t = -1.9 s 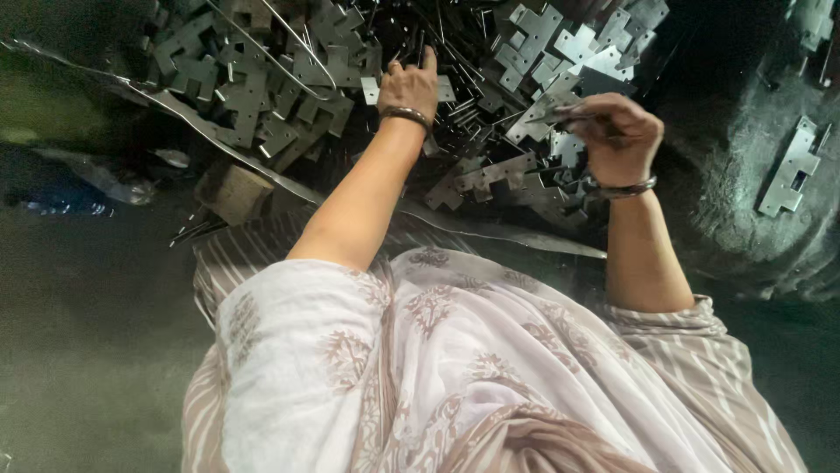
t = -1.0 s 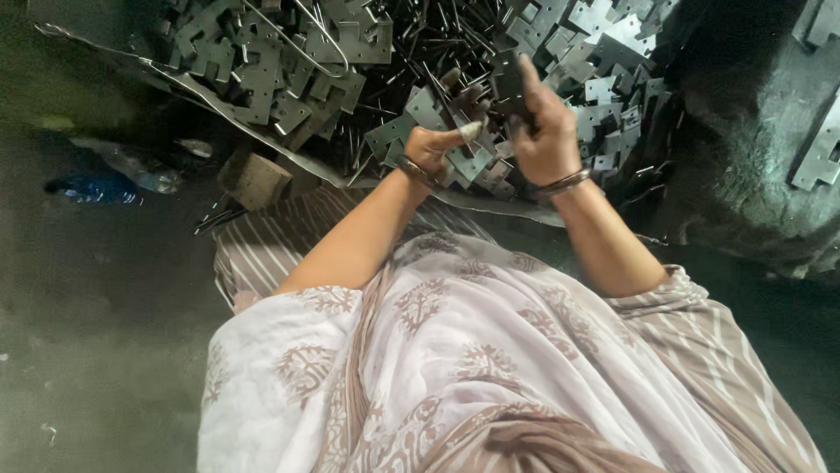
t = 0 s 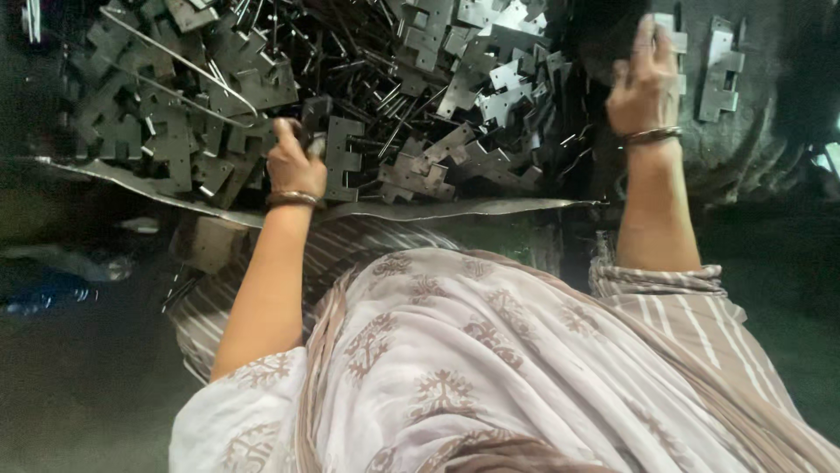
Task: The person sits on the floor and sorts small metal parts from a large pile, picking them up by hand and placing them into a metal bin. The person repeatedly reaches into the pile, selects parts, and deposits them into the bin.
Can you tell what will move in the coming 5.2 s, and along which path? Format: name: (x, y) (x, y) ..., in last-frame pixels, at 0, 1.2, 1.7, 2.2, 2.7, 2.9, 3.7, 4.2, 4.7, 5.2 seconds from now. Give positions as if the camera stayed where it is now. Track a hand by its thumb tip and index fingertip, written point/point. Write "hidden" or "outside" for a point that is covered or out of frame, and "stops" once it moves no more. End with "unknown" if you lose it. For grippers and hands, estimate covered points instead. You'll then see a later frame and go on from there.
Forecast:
notched steel hinge leaf: (312, 129) (259, 155) (365, 148) (475, 79) (786, 73) (782, 70) (764, 59) stops
notched steel hinge leaf: hidden (522, 71) (382, 155) (475, 79) (786, 73) (782, 70) (764, 59) stops
notched steel hinge leaf: (344, 158) (344, 158) (344, 158) (344, 158) (327, 127) (253, 130) (304, 169) (259, 153) (327, 164) (565, 24)
notched steel hinge leaf: hidden hidden hidden hidden hidden hidden (387, 167) (488, 80) (344, 173) (565, 25)
left hand: (320, 134)/(302, 113) (261, 126)/(269, 118) (342, 128)/(369, 113) (345, 158)/(310, 119) (323, 162)/(309, 136) (282, 150)/(263, 102) (351, 152)/(336, 134) (292, 156)/(287, 150) (319, 131)/(340, 119) (285, 121)/(284, 87)
right hand: (627, 65)/(651, 17) (550, 83)/(558, 48) (423, 182)/(406, 150) (516, 109)/(501, 85) (762, 85)/(802, 41) (740, 35)/(740, 18) (426, 163)/(408, 141) (507, 81)/(514, 61) (381, 188)/(359, 141) (571, 61)/(587, 15)

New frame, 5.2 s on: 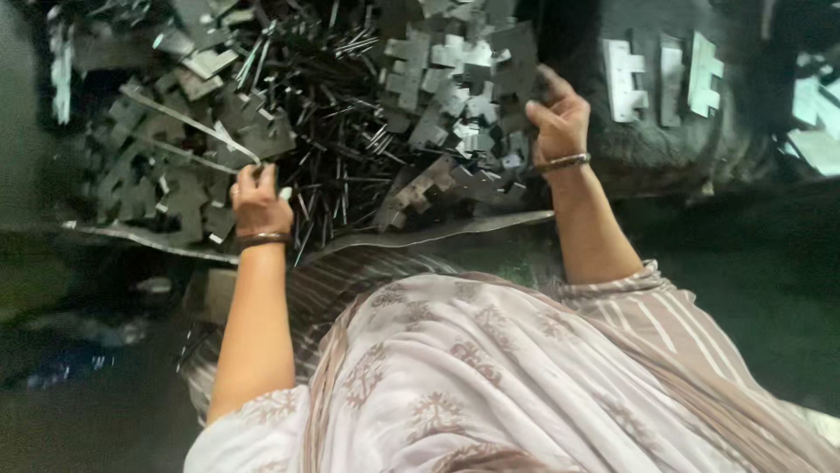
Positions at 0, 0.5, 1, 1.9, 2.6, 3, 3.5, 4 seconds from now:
notched steel hinge leaf: (516, 76) (658, 75) (646, 75) (646, 75) (646, 75) (646, 75) hidden hidden
notched steel hinge leaf: (516, 76) (658, 75) (646, 75) (646, 75) (646, 75) (646, 75) hidden hidden
notched steel hinge leaf: hidden (281, 161) (165, 222) (316, 171) (360, 200) (481, 99) (621, 32) hidden
notched steel hinge leaf: hidden hidden hidden (468, 134) (380, 211) (481, 99) (621, 32) hidden
notched steel hinge leaf: hidden hidden hidden hidden hidden hidden (249, 202) (198, 230)
left hand: (275, 187)/(271, 157) (268, 173)/(272, 163) (191, 217)/(157, 188) (315, 188)/(308, 181) (348, 174)/(367, 181) (274, 241)/(221, 218) (246, 210)/(246, 205) (137, 208)/(150, 198)
right hand: (528, 103)/(536, 62) (639, 105)/(646, 73) (456, 184)/(439, 156) (488, 154)/(487, 117) (397, 224)/(380, 198) (511, 133)/(494, 107) (620, 83)/(640, 38) (582, 65)/(584, 14)

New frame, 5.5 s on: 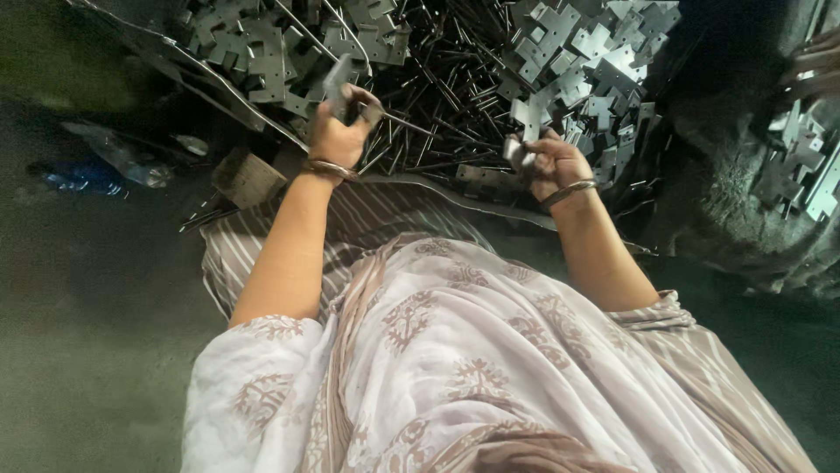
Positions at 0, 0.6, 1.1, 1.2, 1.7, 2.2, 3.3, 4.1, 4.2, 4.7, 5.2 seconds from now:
notched steel hinge leaf: (337, 87) (433, 165) (688, 91) (780, 106) hidden hidden hidden hidden hidden hidden hidden
notched steel hinge leaf: (525, 131) (440, 178) (688, 91) (780, 106) hidden hidden hidden hidden hidden hidden hidden
notched steel hinge leaf: hidden hidden hidden (336, 86) (370, 73) (364, 94) (444, 172) (815, 173) hidden hidden hidden
notched steel hinge leaf: hidden hidden hidden hidden hidden (608, 102) (510, 144) (815, 173) hidden hidden hidden
notched steel hinge leaf: hidden hidden hidden hidden hidden hidden hidden (388, 132) (388, 132) (389, 111) (347, 132)
notched steel hinge leaf: hidden hidden hidden hidden hidden hidden hidden hidden hidden (509, 80) (547, 112)
left hand: (379, 108)/(372, 103) (427, 135)/(447, 122) (365, 113)/(347, 70) (349, 112)/(337, 86) (363, 79)/(369, 68) (361, 68)/(354, 39) (450, 144)/(473, 133) (361, 167)/(364, 129) (374, 154)/(370, 121) (376, 130)/(366, 98) (340, 150)/(327, 133)
right hand: (531, 142)/(528, 123) (455, 200)/(436, 171) (680, 132)/(713, 100) (745, 139)/(795, 103) (534, 157)/(546, 116) (609, 95)/(611, 92) (519, 170)/(509, 169) (799, 139)/(825, 123) (780, 154)/(809, 132) (530, 123)/(516, 94) (556, 112)/(566, 107)

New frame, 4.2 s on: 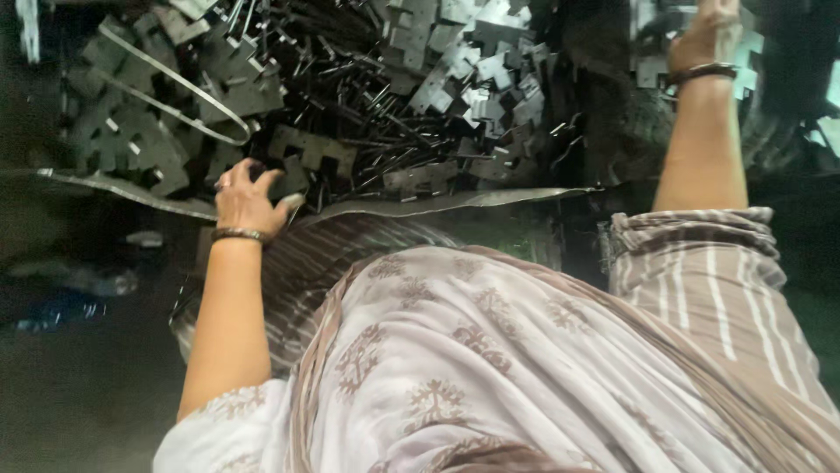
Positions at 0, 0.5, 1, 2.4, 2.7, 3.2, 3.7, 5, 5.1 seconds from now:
notched steel hinge leaf: (289, 177) (276, 164) (246, 201) (348, 189) (539, 93) (665, 26) (746, 27) stops
notched steel hinge leaf: hidden (363, 92) (386, 121) (382, 187) (564, 82) (672, 21) (746, 27) stops
left hand: (296, 201)/(278, 173) (287, 180)/(263, 154) (264, 210)/(246, 200) (314, 196)/(342, 182) (332, 218)/(339, 187) (308, 246)/(321, 229) (294, 240)/(304, 228) (104, 294)/(118, 272) (101, 298)/(114, 277)
right hand: (685, 34)/(704, 1) (429, 110)/(403, 88) (439, 93)/(445, 85) (368, 229)/(339, 182) (511, 145)/(507, 110) (572, 91)/(584, 55) (414, 244)/(386, 222) (388, 215)/(374, 192) (389, 210)/(379, 184)

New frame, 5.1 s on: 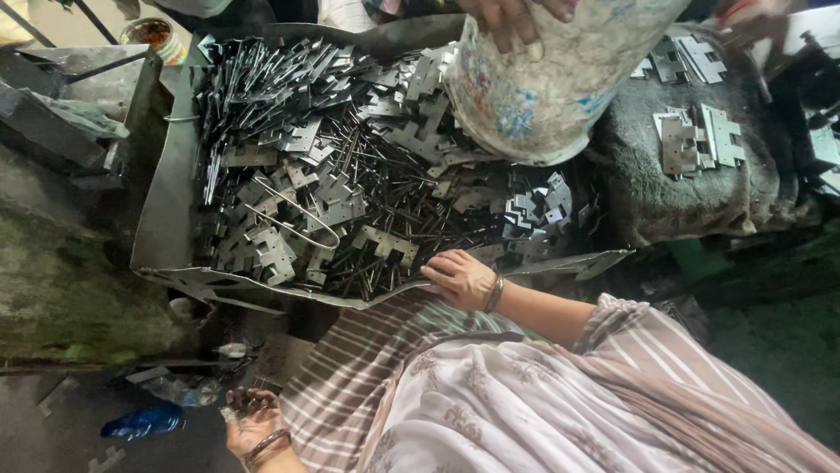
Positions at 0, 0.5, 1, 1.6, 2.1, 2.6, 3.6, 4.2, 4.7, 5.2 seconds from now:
U-shaped metal rod: (294, 213) (294, 213) (294, 213) (294, 213) (247, 206) (239, 195) (356, 189) (339, 162) (260, 67) (341, 150)
left hand: (220, 409)/(228, 390) (225, 413)/(236, 391) (228, 401)/(233, 386) (267, 368)/(262, 354) (271, 369)/(266, 357) (289, 359)/(293, 361) (358, 280)/(298, 249) (353, 254)/(281, 228) (365, 248)/(296, 215) (365, 247)/(296, 210)
right hand: (438, 289)/(424, 269) (447, 273)/(434, 253) (484, 232)/(482, 204) (363, 239)/(339, 215) (297, 238)/(264, 200) (263, 204)/(248, 171) (410, 226)/(383, 172) (385, 194)/(360, 141) (288, 97)/(300, 79) (393, 173)/(365, 129)

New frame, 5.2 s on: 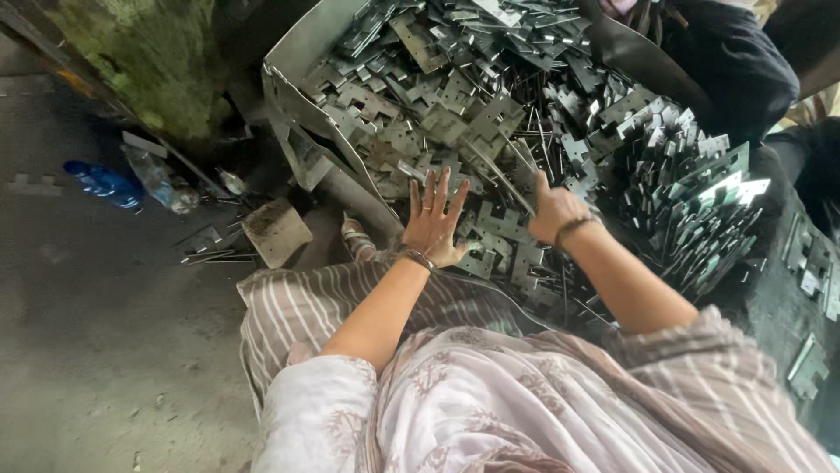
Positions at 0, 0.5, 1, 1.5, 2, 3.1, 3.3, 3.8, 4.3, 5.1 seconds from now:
U-shaped metal rod: (509, 168) (532, 253) (530, 194) outside (428, 46) (563, 292) (574, 289) (754, 269) (698, 274) (489, 171)
left hand: (470, 249)/(467, 180) (469, 253)/(469, 181) (475, 248)/(467, 176) (473, 246)/(466, 187) (464, 249)/(456, 184) (467, 268)/(471, 202) (464, 271)/(471, 206) (456, 264)/(453, 205) (450, 263)/(449, 205) (470, 251)/(465, 210)
right hand: (542, 220)/(548, 173) (561, 312)/(574, 247) (576, 254)/(572, 193) (457, 33)/(487, 17) (461, 92)/(467, 48) (585, 357)/(593, 297) (591, 360)/(600, 302) (701, 301)/(755, 292) (669, 336)/(714, 308) (501, 233)/(521, 190)

